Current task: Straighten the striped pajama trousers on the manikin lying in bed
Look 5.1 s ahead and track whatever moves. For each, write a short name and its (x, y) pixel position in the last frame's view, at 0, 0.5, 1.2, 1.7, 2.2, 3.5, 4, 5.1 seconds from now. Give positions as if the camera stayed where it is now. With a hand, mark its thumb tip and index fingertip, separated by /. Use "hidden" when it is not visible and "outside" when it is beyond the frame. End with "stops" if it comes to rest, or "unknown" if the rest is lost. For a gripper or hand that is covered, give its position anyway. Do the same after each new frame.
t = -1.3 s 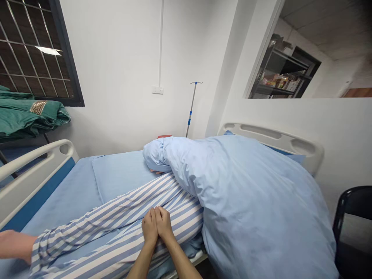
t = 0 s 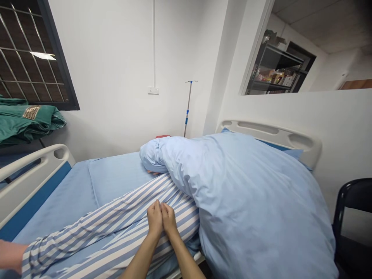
blue and white striped pajama trousers: (133, 226) (131, 226) (133, 223) (135, 224) (135, 223) (137, 220) (139, 219) (137, 221)
left hand: (157, 201)/(160, 212) (158, 207)/(162, 214) (161, 209)/(165, 214) (165, 201)/(170, 210) (167, 202)/(171, 210) unknown
right hand: (161, 204)/(160, 213) (160, 205)/(159, 215) (164, 204)/(162, 213) (169, 201)/(166, 210) (169, 201)/(168, 209) (174, 195)/(174, 204) (175, 195)/(175, 203) (178, 194)/(177, 202)

